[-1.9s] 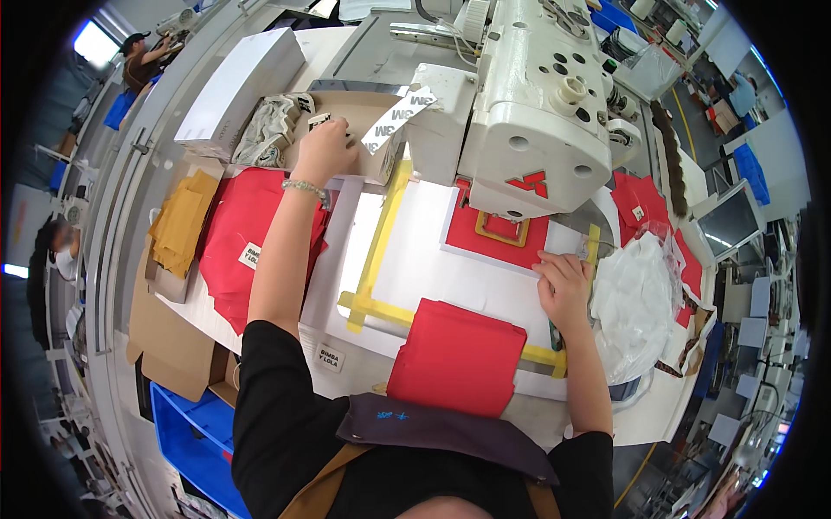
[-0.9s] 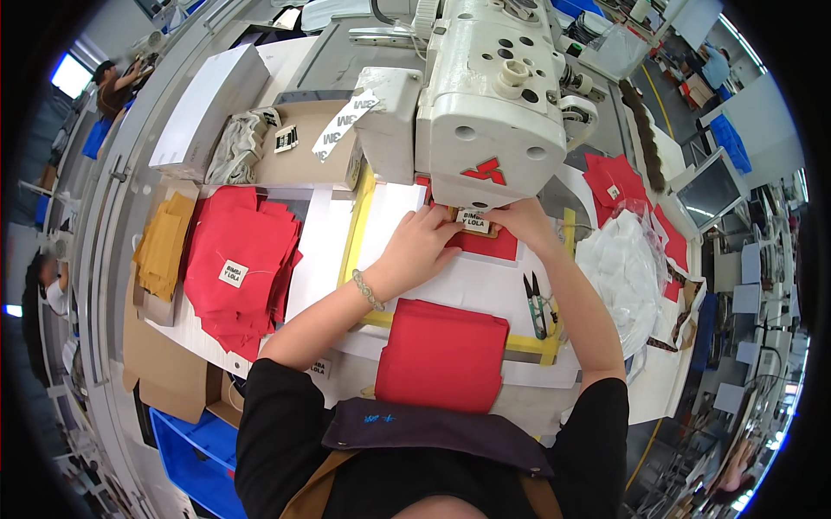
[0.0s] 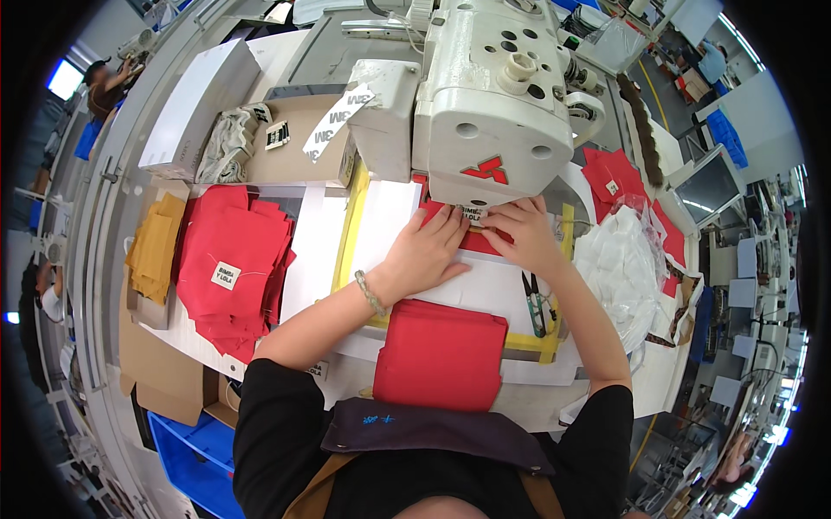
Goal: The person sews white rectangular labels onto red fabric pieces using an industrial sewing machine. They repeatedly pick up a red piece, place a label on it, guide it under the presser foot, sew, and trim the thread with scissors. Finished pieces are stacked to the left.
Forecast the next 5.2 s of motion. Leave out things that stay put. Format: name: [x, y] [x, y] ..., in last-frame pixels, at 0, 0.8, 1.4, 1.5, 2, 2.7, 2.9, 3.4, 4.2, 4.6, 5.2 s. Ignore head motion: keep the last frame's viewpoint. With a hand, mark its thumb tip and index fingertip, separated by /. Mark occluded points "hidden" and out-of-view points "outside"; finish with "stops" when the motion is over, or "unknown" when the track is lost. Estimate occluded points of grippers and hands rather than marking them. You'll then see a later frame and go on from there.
red fabric piece: [474, 231] [464, 222] [465, 224] [466, 224] [464, 224] [464, 224] [467, 225] [466, 226] [468, 217] [468, 219] [446, 218]
white printed label: [474, 213] [470, 211] [470, 209] [471, 209] [465, 215] [468, 215] [469, 214] [467, 216] hidden hidden [448, 211]
left hand: [464, 265]/[464, 220] [448, 252]/[436, 197] [452, 252]/[435, 198] [452, 252]/[436, 198] [450, 253]/[435, 195] [451, 253]/[437, 197] [453, 253]/[436, 199] [454, 254]/[438, 199] [452, 237]/[437, 190] [449, 239]/[435, 194] [427, 247]/[415, 192]
right hand: [488, 234]/[488, 223] [478, 241]/[464, 219] [475, 240]/[460, 220] [475, 240]/[460, 222] [487, 248]/[470, 222] [488, 251]/[470, 221] [489, 252]/[471, 221] [490, 251]/[469, 223] [491, 229]/[475, 208] [494, 234]/[481, 211] [491, 249]/[481, 235]

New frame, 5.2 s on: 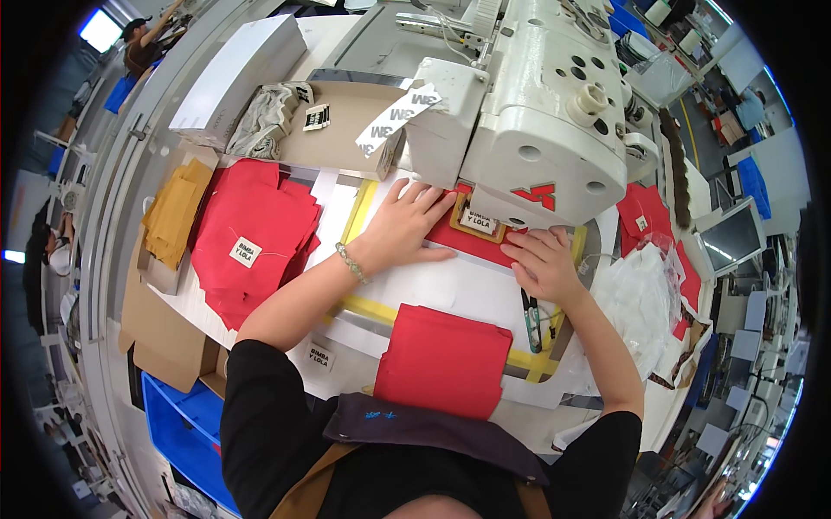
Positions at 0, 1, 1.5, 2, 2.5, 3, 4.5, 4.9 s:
red fabric piece: [478, 228] [492, 243] [482, 242] [480, 243] [478, 227] [479, 228] [498, 228] [507, 240]
white printed label: [479, 221] hidden hidden hidden hidden hidden [501, 226] [500, 246]
left hand: [453, 254]/[450, 196] [457, 237]/[475, 232] [461, 236]/[478, 228] [455, 238]/[475, 229] [451, 219]/[459, 214] [451, 221]/[455, 211] [474, 264]/[468, 248] [460, 260]/[471, 253]
right hand: [515, 265]/[508, 250] [510, 270]/[504, 252] [505, 272]/[501, 252] [500, 273]/[498, 253] [512, 254]/[515, 234] [511, 249]/[516, 237] [528, 261]/[533, 262] [526, 291]/[525, 287]

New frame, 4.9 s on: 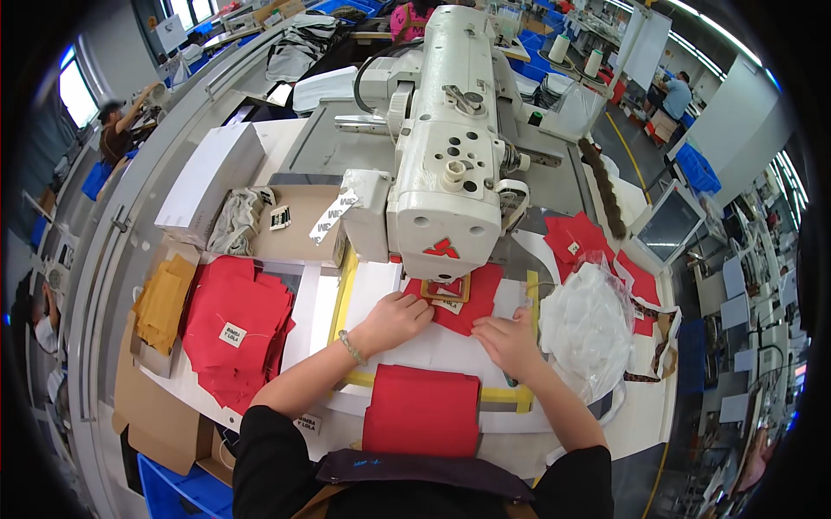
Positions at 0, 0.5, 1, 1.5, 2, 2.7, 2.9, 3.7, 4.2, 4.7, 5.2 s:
red fabric piece: [453, 297] [375, 305] [360, 318] [360, 319] [355, 318] [361, 318] [361, 317] [341, 289] [297, 247] [266, 272] [261, 308]
white printed label: [448, 304] [378, 319] [364, 336] [364, 336] [353, 333] [359, 333] [359, 333] hidden hidden hidden [250, 323]
thread snips: [494, 351] [503, 353] [497, 353] [425, 310] [436, 310] [525, 346] [523, 346] [526, 345] [526, 346] stops
left hand: [417, 323]/[425, 315] [358, 360]/[369, 348] [342, 379]/[350, 366] [338, 376]/[350, 364] [331, 372]/[338, 358] [345, 372]/[354, 355] [347, 373]/[356, 354] [321, 308]/[320, 304] [261, 242]/[260, 240] [233, 287]/[231, 282] [374, 356]/[377, 340]
right hand: [480, 337]/[477, 333] [495, 363]/[512, 346] [502, 360]/[506, 348] [442, 317]/[431, 298] [457, 319]/[454, 297] [532, 344]/[535, 326] [531, 344]/[534, 326] [525, 344]/[532, 329] [527, 344]/[533, 327] [528, 345]/[534, 327] [477, 353]/[478, 338]

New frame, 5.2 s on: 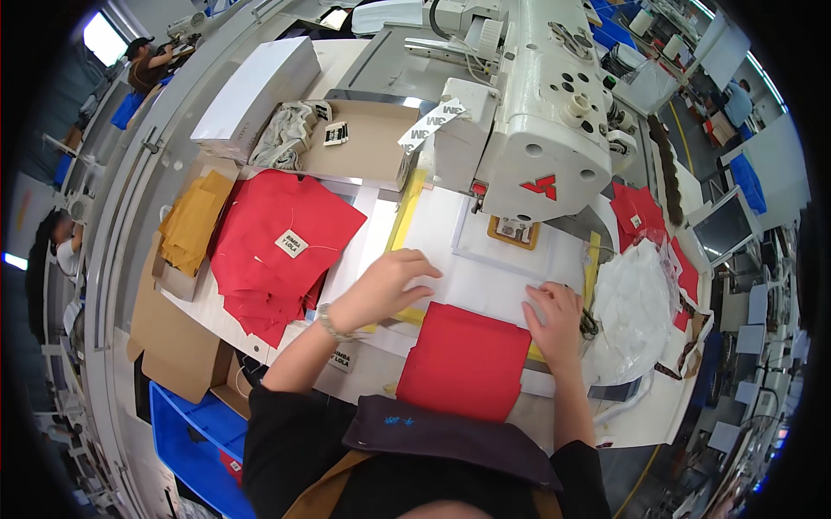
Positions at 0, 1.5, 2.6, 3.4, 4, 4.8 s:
small white backing sheet: hidden [502, 271] [499, 286] [488, 298] [513, 267] [506, 258]
left hand: [427, 292]/[432, 275] [497, 278]/[504, 264] [494, 286]/[510, 273] [485, 297]/[487, 294] [491, 276]/[500, 266] [492, 285]/[499, 252]
right hand: [529, 306]/[534, 291] [506, 282]/[515, 290] [521, 278]/[517, 288] [536, 271]/[535, 275] [526, 271]/[529, 268] [510, 283]/[519, 254]

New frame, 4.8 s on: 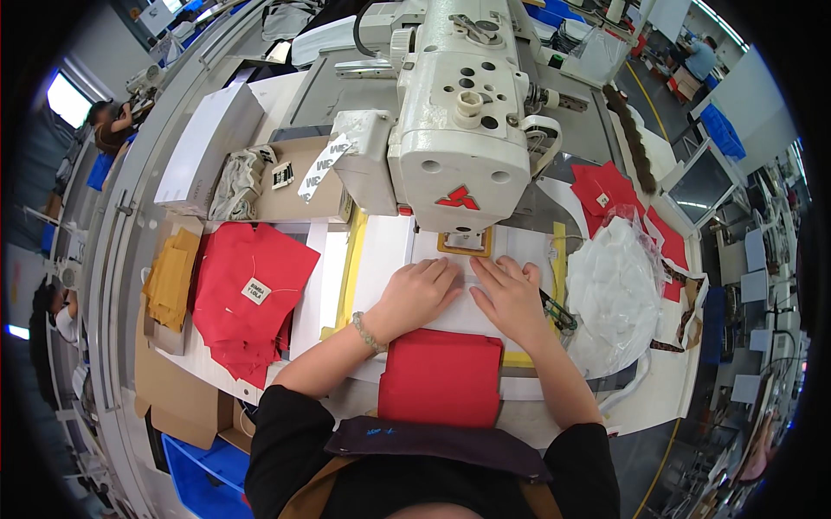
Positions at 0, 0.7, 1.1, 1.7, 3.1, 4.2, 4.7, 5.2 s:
small white backing sheet: [465, 269] hidden hidden [465, 237] [465, 237] hidden hidden hidden
red fabric piece: [441, 378] [441, 378] [441, 378] [442, 381] [545, 278] [462, 239] stops
left hand: [456, 298]/[457, 264] [485, 294]/[480, 244] [480, 295]/[481, 249] [464, 365]/[465, 360] [501, 314]/[513, 298] [417, 266]/[425, 254] [416, 265]/[420, 255] [420, 279]/[415, 265]
right hand: [475, 292]/[478, 262] [482, 292]/[482, 263] [482, 292]/[480, 264] [503, 317]/[501, 288] [556, 309]/[574, 270] [502, 282]/[495, 262] [497, 283]/[493, 269] [499, 286]/[493, 272]

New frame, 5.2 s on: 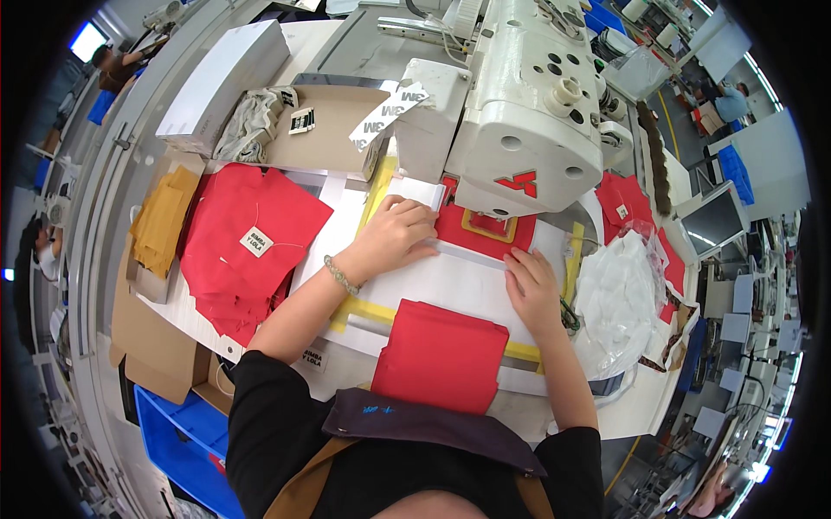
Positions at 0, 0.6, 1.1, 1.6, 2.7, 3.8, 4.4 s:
white printed label: hidden hidden hidden hidden [471, 279] [488, 221] [481, 220]
left hand: [434, 252]/[431, 238] [432, 254]/[428, 244] [430, 252]/[426, 242] [402, 254]/[408, 243] [468, 283]/[464, 277] [477, 281]/[484, 230] [467, 266]/[462, 208]
right hand: [510, 273]/[508, 259] [509, 275]/[508, 262] [519, 272]/[522, 262] [521, 270]/[522, 259] [480, 274]/[482, 259] [498, 216]/[499, 209] [488, 252]/[481, 228]

